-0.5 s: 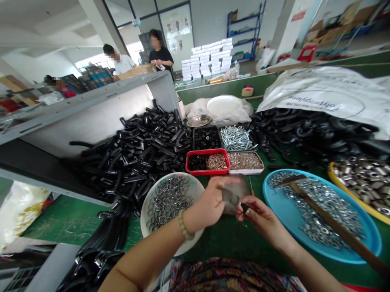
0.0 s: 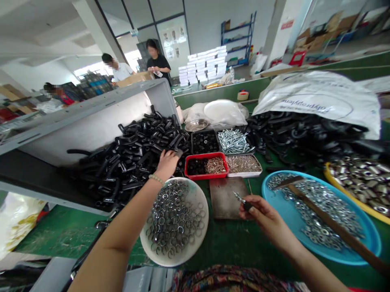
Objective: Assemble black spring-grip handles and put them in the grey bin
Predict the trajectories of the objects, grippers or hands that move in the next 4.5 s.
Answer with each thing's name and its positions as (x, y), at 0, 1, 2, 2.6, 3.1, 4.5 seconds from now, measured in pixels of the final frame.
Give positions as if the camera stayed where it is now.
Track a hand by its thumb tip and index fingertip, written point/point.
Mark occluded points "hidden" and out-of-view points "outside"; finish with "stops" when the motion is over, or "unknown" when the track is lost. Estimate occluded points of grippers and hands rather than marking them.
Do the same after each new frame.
wooden-handled hammer: (326, 218) (326, 218) (326, 218) (326, 218) (326, 218) (293, 212)
black grip handle with slot: (175, 152) (170, 157) (231, 217) (219, 203) (230, 199) (231, 198)
bolt with black adjustment knob: (244, 203) (241, 202) (246, 226) (226, 208) hidden hidden
left hand: (180, 161)/(186, 160) (177, 160)/(172, 150) (245, 232)/(234, 215) (225, 210)/(221, 194) (231, 207)/(235, 197) (232, 208)/(229, 197)
right hand: (250, 207)/(245, 201) (247, 207)/(243, 201) (250, 225)/(246, 212) (229, 206)/(231, 205) (216, 163)/(215, 163) (269, 194)/(266, 188)

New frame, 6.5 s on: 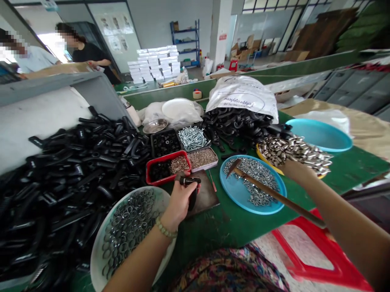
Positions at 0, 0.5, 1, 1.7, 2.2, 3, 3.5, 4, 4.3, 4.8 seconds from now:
black grip handle with slot: (192, 188) (191, 196) (190, 195) (195, 197) (195, 194) (195, 200) (186, 201) (190, 210) (194, 212) (184, 226)
black grip handle with curved head: hidden hidden hidden hidden hidden hidden hidden hidden (227, 152) (220, 217)
silver coil spring: hidden hidden (311, 193) (311, 193) (214, 192) (190, 184) (183, 184) (176, 186) (184, 183) (187, 193)
left hand: (197, 183)/(188, 175) (190, 180)/(187, 181) (193, 189)/(185, 179) (196, 185)/(191, 179) (204, 195)/(192, 174) (203, 191)/(203, 186) (189, 189)/(188, 190) (180, 188)/(180, 196) (189, 186)/(188, 192) (191, 198)/(188, 201)

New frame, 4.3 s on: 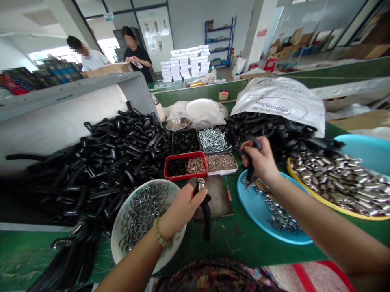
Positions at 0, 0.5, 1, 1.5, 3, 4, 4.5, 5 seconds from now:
wooden-handled hammer: (277, 204) (277, 204) (277, 204) (277, 204) (283, 213) (249, 219) (263, 189) (258, 180)
black grip handle with slot: (206, 215) (194, 226) (200, 226) (212, 205) (211, 204) (212, 205) (202, 195) (200, 207)
black grip handle with curved head: (250, 161) (235, 228) (223, 229) (215, 193) (213, 190) (205, 192) (214, 206) (215, 209)
silver coil spring: (200, 184) (202, 194) (202, 192) hidden (218, 197) (218, 197) (207, 185) (205, 188)
left hand: (204, 188)/(203, 194) (205, 201)/(201, 203) (203, 198)/(201, 197) (208, 194)/(207, 196) (207, 191)/(212, 183) (205, 203)/(205, 185) (206, 197)/(205, 200) (214, 159)/(214, 162)
right hand: (245, 147)/(249, 144) (208, 189)/(215, 201) (210, 184)/(208, 197) (197, 162)/(197, 165) (248, 191)/(246, 182) (228, 199)/(222, 190) (235, 171)/(234, 168) (221, 161)/(223, 162)

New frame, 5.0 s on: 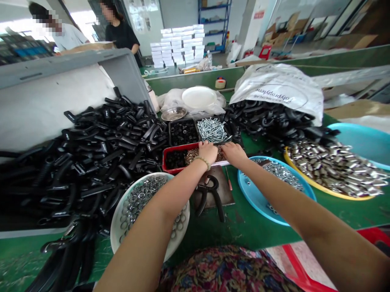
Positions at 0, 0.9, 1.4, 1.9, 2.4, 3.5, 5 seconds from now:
wooden-handled hammer: (259, 169) (290, 198) (290, 198) (290, 198) (290, 198) (290, 198) (249, 198)
left hand: (215, 150)/(214, 153) (209, 155)/(212, 149) (200, 183)/(198, 182) (205, 187)/(205, 188) (205, 186)/(205, 186) (207, 198)/(207, 194) (206, 198)/(206, 195)
right hand: (222, 152)/(224, 152) (220, 169)/(215, 169) (209, 176)/(208, 176) (212, 180)/(209, 180) (210, 178)/(209, 179) (211, 175)/(210, 177) (233, 186)/(227, 176)

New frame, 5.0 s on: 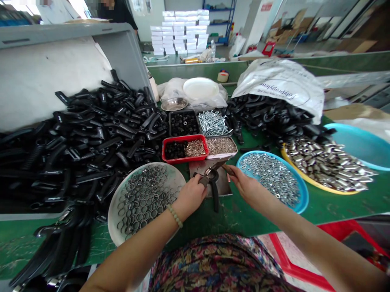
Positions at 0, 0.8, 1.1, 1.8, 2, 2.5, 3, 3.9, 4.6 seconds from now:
wooden-handled hammer: (250, 191) (249, 192) (251, 199) (268, 206) (270, 206) (263, 207) (265, 208) (279, 193) (291, 205)
black grip handle with slot: (203, 185) (204, 186) (202, 189) (202, 189) (202, 189) (204, 186) (203, 187) (200, 188) (214, 191)
black grip handle with curved head: (214, 191) (216, 192) (217, 192) (217, 192) (217, 192) (217, 194) (217, 193) (216, 189) (230, 191)
left hand: (207, 189)/(206, 187) (205, 184)/(202, 178) (214, 145)/(212, 147) (219, 139)/(218, 141) (221, 143)/(219, 145) (212, 179)/(212, 179) (211, 185)/(211, 184) (181, 151)/(180, 149) (193, 172)/(194, 165)
right hand: (235, 179)/(229, 168) (229, 178)/(222, 168) (231, 185)/(224, 173) (248, 183)/(244, 173) (250, 186)/(246, 175) (243, 187)/(238, 175) (243, 190)/(238, 178) (261, 181)/(260, 165) (225, 181)/(228, 185)

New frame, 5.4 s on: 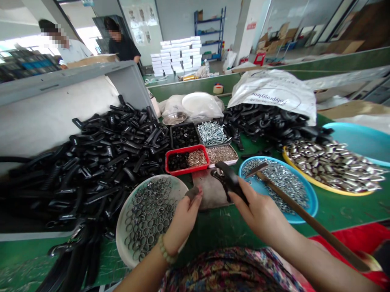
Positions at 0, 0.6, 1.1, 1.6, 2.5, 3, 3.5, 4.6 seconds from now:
black grip handle with slot: (225, 185) (71, 259) hidden hidden hidden hidden hidden hidden
black grip handle with curved head: (232, 179) (85, 251) hidden hidden hidden hidden hidden hidden
silver coil spring: (218, 172) (74, 221) hidden hidden hidden hidden hidden hidden
silver bolt: hidden hidden hidden (230, 164) (208, 187) (205, 206) (206, 205) (251, 190)
small black knob: hidden hidden hidden hidden (210, 187) (210, 206) hidden (260, 201)
left hand: (204, 200)/(207, 193) (70, 245)/(71, 251) unknown

